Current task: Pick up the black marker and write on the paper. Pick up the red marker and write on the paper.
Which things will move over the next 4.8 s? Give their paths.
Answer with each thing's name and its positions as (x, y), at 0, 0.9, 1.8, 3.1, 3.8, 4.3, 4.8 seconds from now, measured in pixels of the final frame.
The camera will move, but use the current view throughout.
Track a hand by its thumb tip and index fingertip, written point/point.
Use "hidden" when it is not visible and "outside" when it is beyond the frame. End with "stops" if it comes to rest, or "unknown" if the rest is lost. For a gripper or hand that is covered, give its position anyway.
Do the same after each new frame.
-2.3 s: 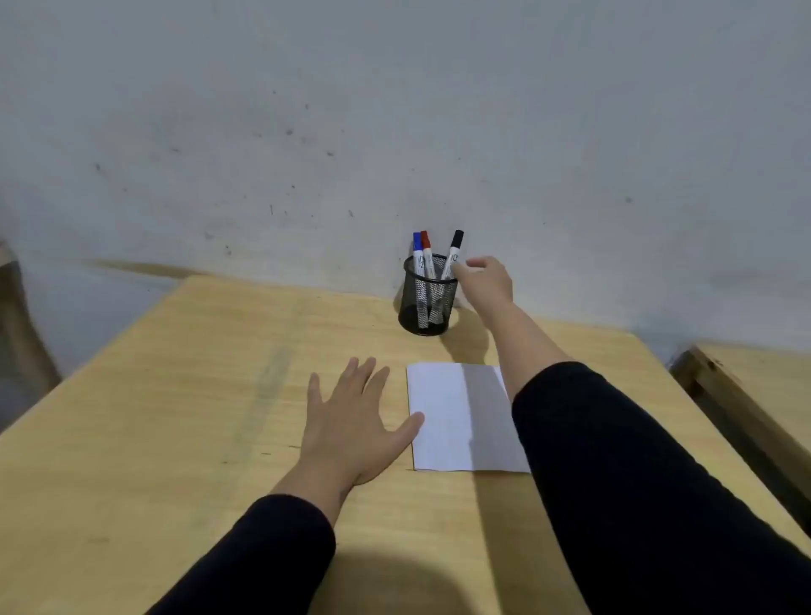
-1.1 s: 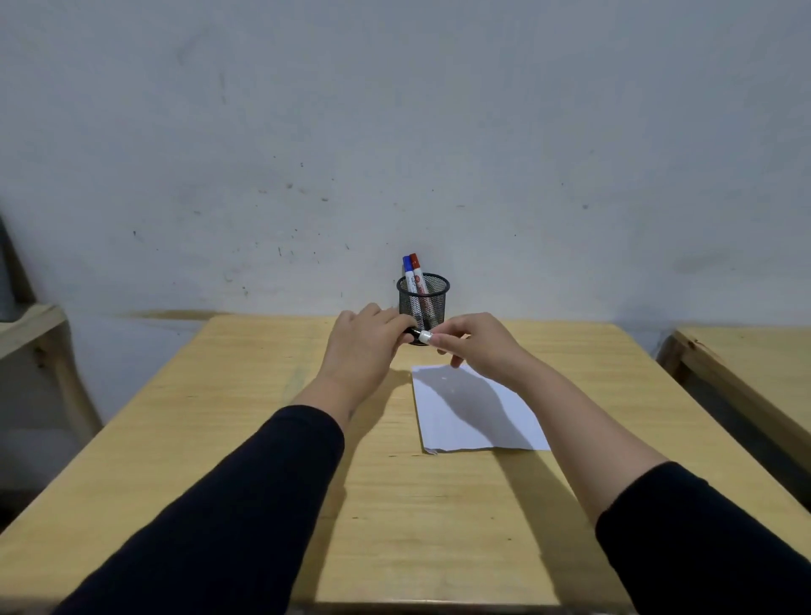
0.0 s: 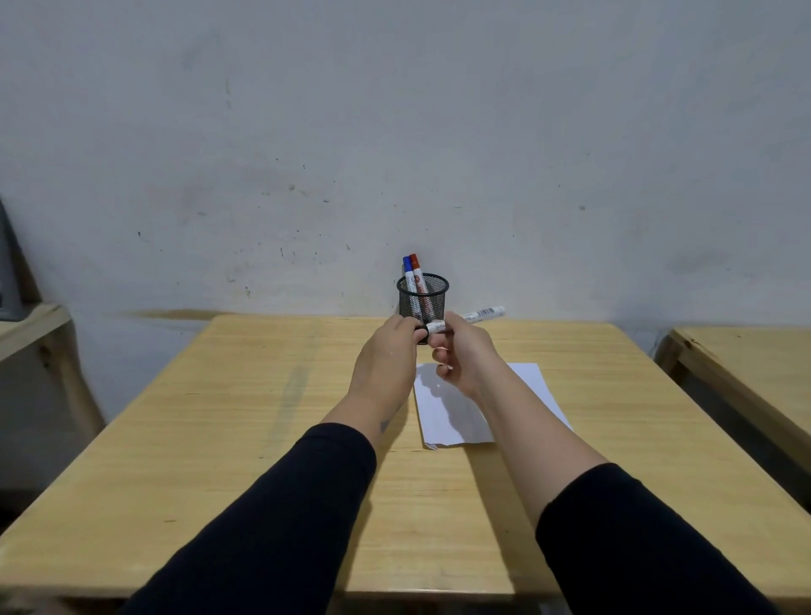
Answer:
black marker: (461, 320) (474, 323) (452, 337) (470, 297) (475, 299) (457, 312) (438, 240)
black marker cap: (421, 330) (401, 362) (395, 371) (403, 329) (425, 324) (412, 322) (444, 201)
left hand: (413, 327)/(417, 333) (399, 367)/(401, 351) (420, 377)/(373, 350) (398, 333)/(404, 325) (426, 327)/(432, 318) (410, 320)/(416, 311) (430, 389)/(388, 353)
right hand: (445, 320)/(437, 331) (443, 329)/(449, 330) (429, 338)/(426, 355) (449, 289)/(435, 314) (452, 298)/(442, 320) (443, 326)/(432, 318) (440, 223)/(442, 219)

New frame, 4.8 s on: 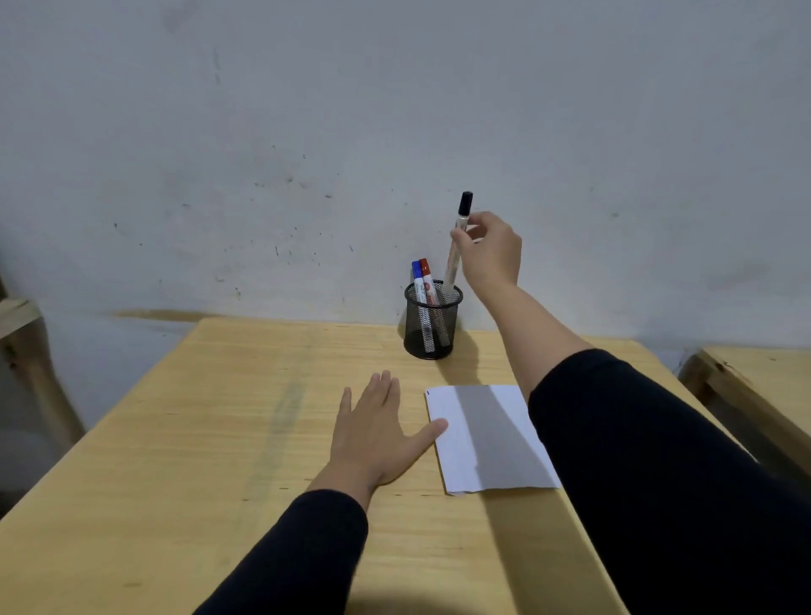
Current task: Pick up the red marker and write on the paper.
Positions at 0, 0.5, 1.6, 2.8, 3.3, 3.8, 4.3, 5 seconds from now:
black marker: (456, 249) (441, 299) (431, 300) stops
red marker: (435, 302) (435, 302) (435, 252) (488, 325) (511, 336) (479, 343) (472, 358) (477, 358)
black marker cap: (465, 203) (439, 263) (417, 266) stops
red marker cap: (424, 266) (424, 266) (434, 210) (436, 320) (402, 372) (407, 396) stops
left hand: (441, 418)/(393, 371) (439, 419)/(394, 369) (437, 421)/(393, 370) (435, 316)/(436, 316) (395, 373)/(401, 359) (428, 390)/(400, 367) (440, 407)/(388, 363) (440, 405)/(389, 362)
right hand: (458, 228)/(460, 223) (445, 285)/(454, 273) (436, 232)/(436, 237) (474, 319)/(457, 343) (488, 331)/(473, 344) (446, 347)/(444, 347) (442, 352)/(441, 380) (451, 356)/(444, 375)

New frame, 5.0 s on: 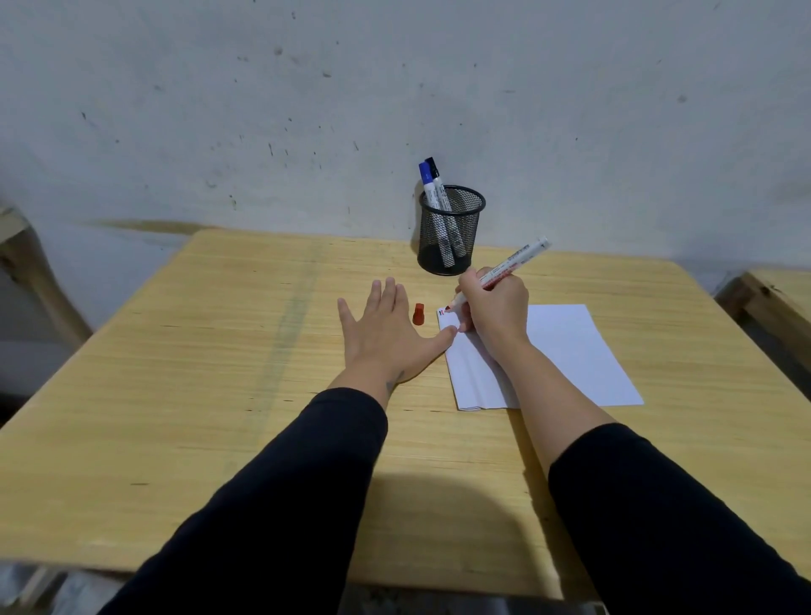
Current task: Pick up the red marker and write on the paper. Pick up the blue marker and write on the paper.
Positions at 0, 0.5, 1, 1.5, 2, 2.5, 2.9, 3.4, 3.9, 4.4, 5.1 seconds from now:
red marker: (498, 273) (515, 268) (535, 229) (532, 248) (489, 251) (475, 142) (457, 210) stops
blue marker: (437, 214) (437, 214) (437, 214) (437, 214) (437, 214) (437, 214) (437, 214) (442, 214) (461, 128) (485, 268) (503, 258)
red marker cap: (418, 313) (416, 312) (448, 261) (464, 277) (433, 259) (478, 85) (452, 168) stops
blue marker cap: (426, 172) (426, 172) (426, 172) (426, 172) (426, 172) (426, 172) (426, 172) (430, 171) (463, 68) (446, 246) (447, 254)
left hand: (454, 323)/(399, 278) (425, 310)/(425, 301) (451, 271)/(449, 254) (463, 288)/(471, 275) (429, 264)/(435, 255) (433, 326)/(391, 285) (433, 325)/(391, 281) (432, 324)/(391, 281) (432, 326)/(391, 284) (434, 247)/(438, 221) (437, 250)/(449, 245)
right hand: (468, 271)/(460, 292) (496, 253)/(470, 276) (510, 219)/(483, 250) (499, 247)/(480, 275) (467, 266)/(457, 254) (476, 118)/(481, 97) (467, 188)/(476, 159) (434, 201)/(446, 190) (465, 105)/(460, 104) (471, 256)/(460, 259) (492, 244)/(479, 258)

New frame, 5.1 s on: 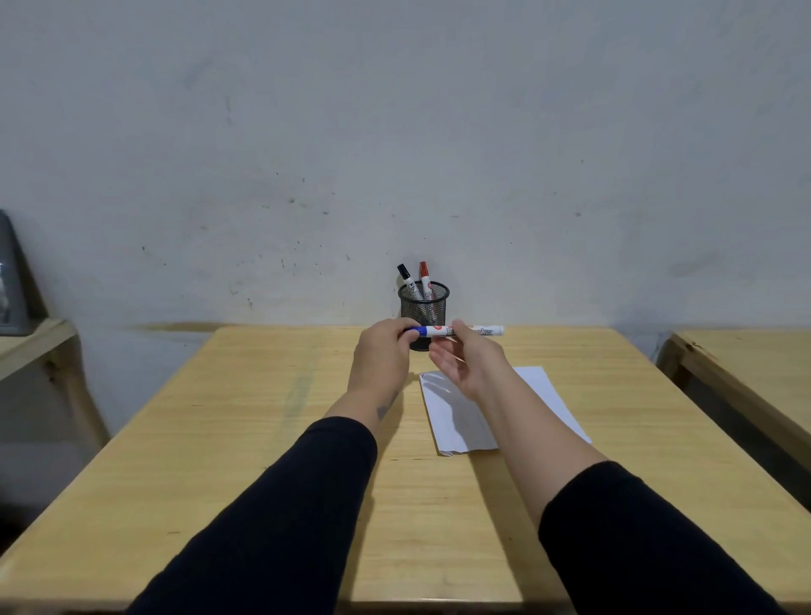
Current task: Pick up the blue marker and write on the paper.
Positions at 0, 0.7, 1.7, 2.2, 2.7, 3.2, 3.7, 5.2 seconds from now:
blue marker: (456, 331) (478, 309) (457, 340) (456, 343) (473, 338) (482, 303) (474, 311) (412, 288)
blue marker cap: (417, 331) (390, 368) (405, 379) (405, 379) (405, 375) (409, 331) (429, 335) (413, 258)
left hand: (409, 329)/(419, 325) (390, 369)/(389, 371) (430, 385)/(394, 355) (431, 386)/(395, 356) (412, 371)/(411, 353) (411, 336)/(408, 331) (428, 337)/(434, 332) (411, 389)/(389, 361)
right hand: (451, 322)/(442, 333) (467, 302)/(465, 311) (430, 344)/(434, 363) (435, 347)/(437, 365) (456, 326)/(443, 350) (464, 300)/(447, 316) (458, 309)/(446, 324) (412, 278)/(415, 275)

